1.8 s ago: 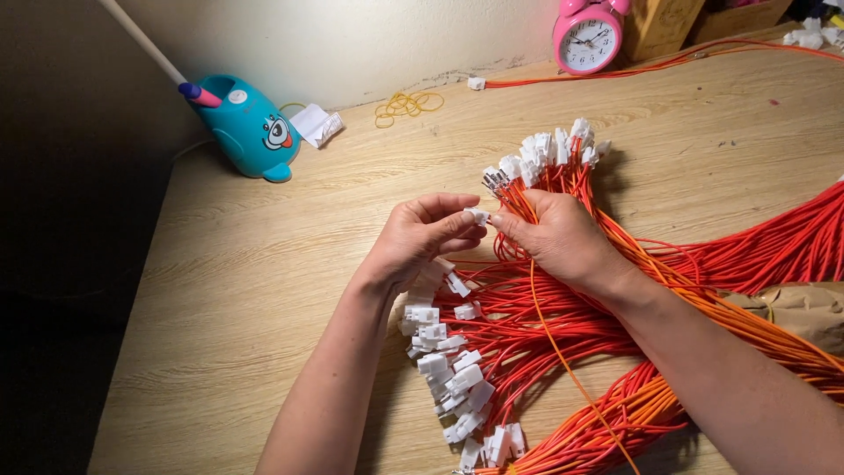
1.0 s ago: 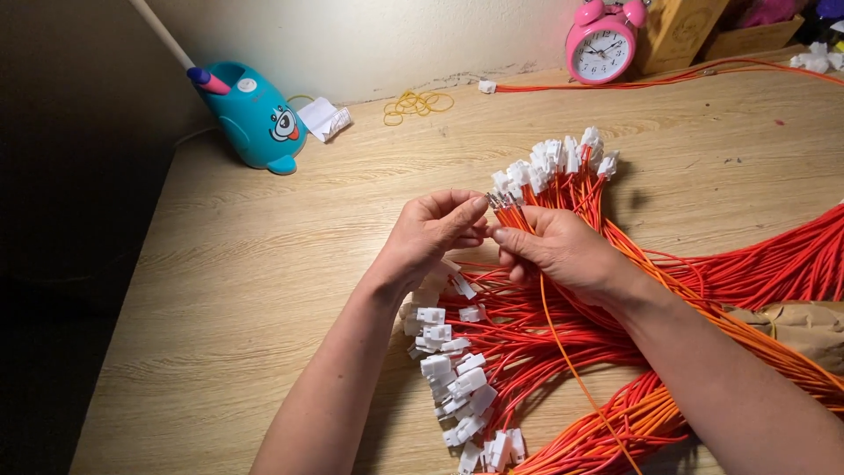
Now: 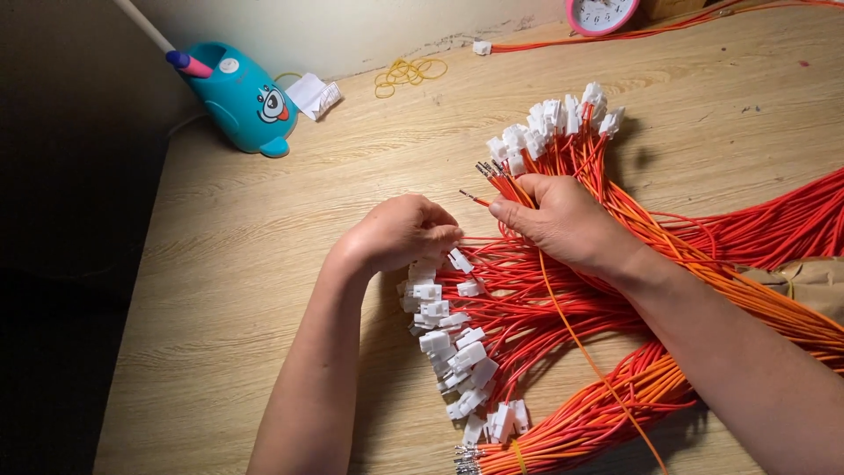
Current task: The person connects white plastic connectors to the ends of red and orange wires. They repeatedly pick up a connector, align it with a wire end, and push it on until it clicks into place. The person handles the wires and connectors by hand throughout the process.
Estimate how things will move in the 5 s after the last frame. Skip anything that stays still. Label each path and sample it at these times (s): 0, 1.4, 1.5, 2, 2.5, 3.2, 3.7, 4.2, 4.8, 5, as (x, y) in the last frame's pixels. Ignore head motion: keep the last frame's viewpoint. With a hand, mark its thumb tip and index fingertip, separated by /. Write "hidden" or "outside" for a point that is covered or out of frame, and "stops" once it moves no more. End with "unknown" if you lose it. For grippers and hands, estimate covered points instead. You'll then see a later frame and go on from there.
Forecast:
white plastic connector: hidden (452, 179) (453, 180) (463, 179) (473, 186) (478, 191) (485, 195) (485, 193) hidden hidden
left hand: (462, 235)/(460, 234) (445, 177)/(458, 164) (446, 176)/(459, 163) (457, 175)/(459, 164) (471, 182)/(471, 172) (476, 191)/(475, 177) (484, 194)/(483, 180) (478, 175)/(474, 152) (493, 255)/(485, 252) (510, 251)/(494, 250)
right hand: (497, 199)/(504, 211) (493, 189)/(507, 212) (489, 188)/(505, 212) (484, 184)/(506, 213) (498, 186)/(507, 207) (500, 194)/(508, 199) (501, 192)/(507, 198) (491, 205)/(494, 221) (511, 189)/(506, 190) (511, 186)/(505, 190)

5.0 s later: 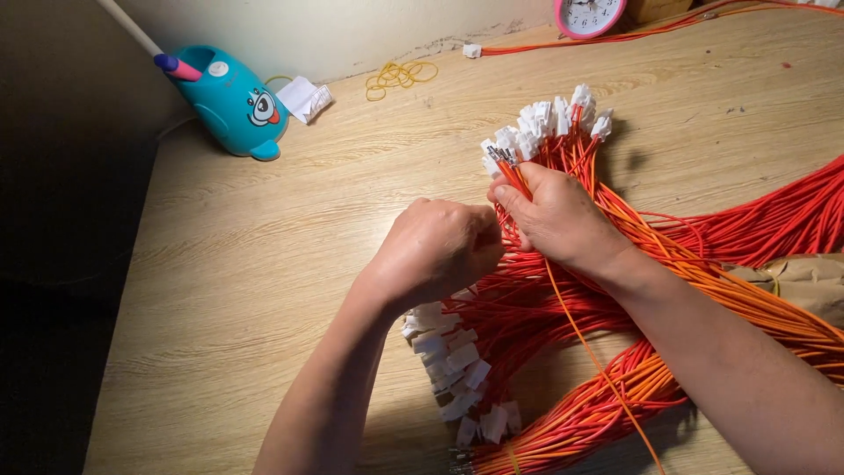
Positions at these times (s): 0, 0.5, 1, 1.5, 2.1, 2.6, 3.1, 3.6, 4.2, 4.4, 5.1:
white plastic connector: hidden hidden hidden (457, 186) (463, 180) (461, 180) (460, 180) (467, 179) (472, 182) stops
left hand: (500, 252)/(485, 251) (465, 192)/(476, 184) (472, 181)/(473, 184) (448, 175)/(465, 171) (455, 174)/(462, 166) (457, 178)/(451, 157) (458, 179)/(453, 154) (470, 182)/(467, 157) (476, 184)/(474, 158) (477, 182)/(475, 156) (473, 189)/(474, 165)
right hand: (501, 188)/(495, 191) (496, 172)/(496, 195) (479, 198)/(490, 208) (488, 178)/(496, 201) (486, 177)/(496, 199) (485, 185)/(495, 200) (488, 191)/(496, 202) (505, 190)/(516, 204) (507, 192)/(506, 203) (498, 191)/(499, 203) (485, 195)/(493, 200)

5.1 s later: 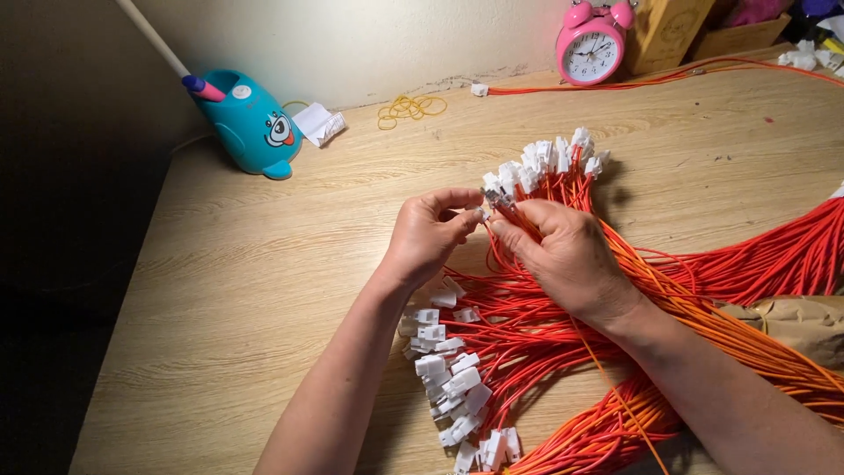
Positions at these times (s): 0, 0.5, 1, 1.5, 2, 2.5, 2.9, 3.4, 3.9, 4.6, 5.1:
white plastic connector: hidden hidden hidden hidden (429, 261) (434, 252) (451, 220) (450, 217) (454, 213) (459, 208) (463, 210)
left hand: (481, 217)/(482, 194) (496, 208)/(490, 205) (484, 202)/(482, 202) (486, 207)/(475, 213) (419, 252)/(427, 234) (437, 250)/(448, 243) (454, 232)/(458, 209) (450, 223)/(454, 200) (451, 214)/(461, 204) (452, 188)/(461, 205) (455, 189)/(460, 204)
right hand: (494, 223)/(501, 229) (483, 233)/(490, 239) (477, 234)/(485, 247) (493, 214)/(502, 227) (494, 224)/(505, 243) (497, 225)/(504, 242) (487, 221)/(497, 236) (493, 219)/(501, 234) (488, 220)/(497, 235) (499, 222)/(507, 239) (500, 222)/(513, 242)

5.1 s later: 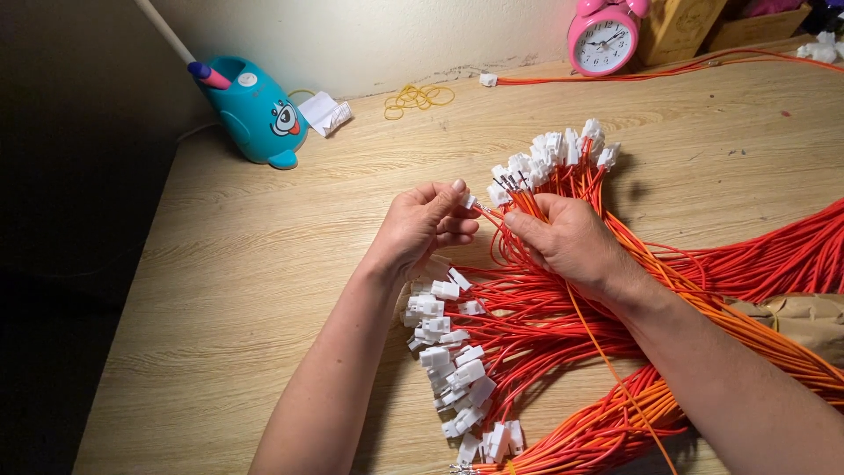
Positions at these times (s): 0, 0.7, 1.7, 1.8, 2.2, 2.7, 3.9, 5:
white plastic connector: (470, 202) (478, 206) (495, 212) (498, 214) (486, 213) hidden hidden hidden
left hand: (462, 181)/(466, 196) (475, 186)/(475, 200) (496, 200)/(492, 207) (501, 203)/(495, 208) (488, 204)/(482, 204) (483, 194)/(484, 200) (469, 262)/(470, 246) (463, 284)/(457, 274)
right hand: (506, 214)/(519, 234) (510, 213)/(521, 231) (506, 215)/(516, 226) (509, 213)/(519, 225) (509, 213)/(513, 219) (496, 233)/(497, 237) (492, 231)/(510, 233) (502, 225)/(515, 231)

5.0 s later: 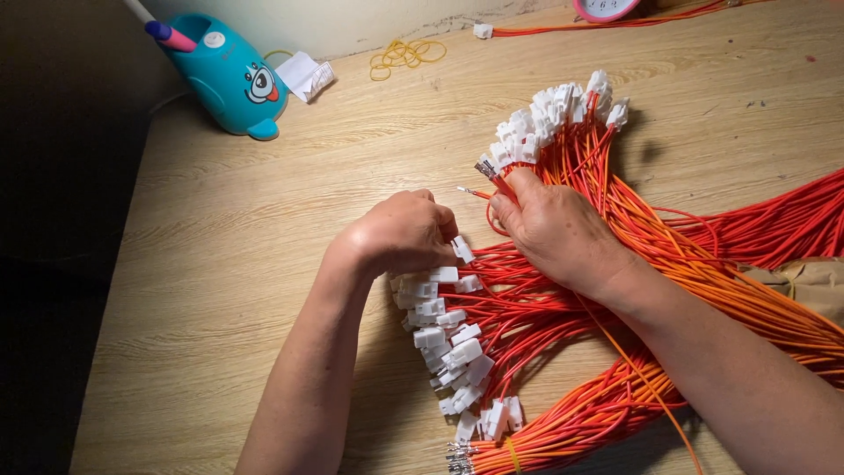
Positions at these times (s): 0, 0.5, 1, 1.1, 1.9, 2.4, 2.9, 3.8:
white plastic connector: hidden hidden (451, 190) (453, 190) (456, 188) (439, 208) (432, 180) (459, 172)
left hand: (459, 258)/(452, 247) (454, 210)/(465, 199) (449, 192)/(459, 179) (450, 190)/(458, 180) (451, 171)/(457, 183) (446, 179)/(450, 170) (441, 187)/(451, 170) (452, 167)/(466, 152)

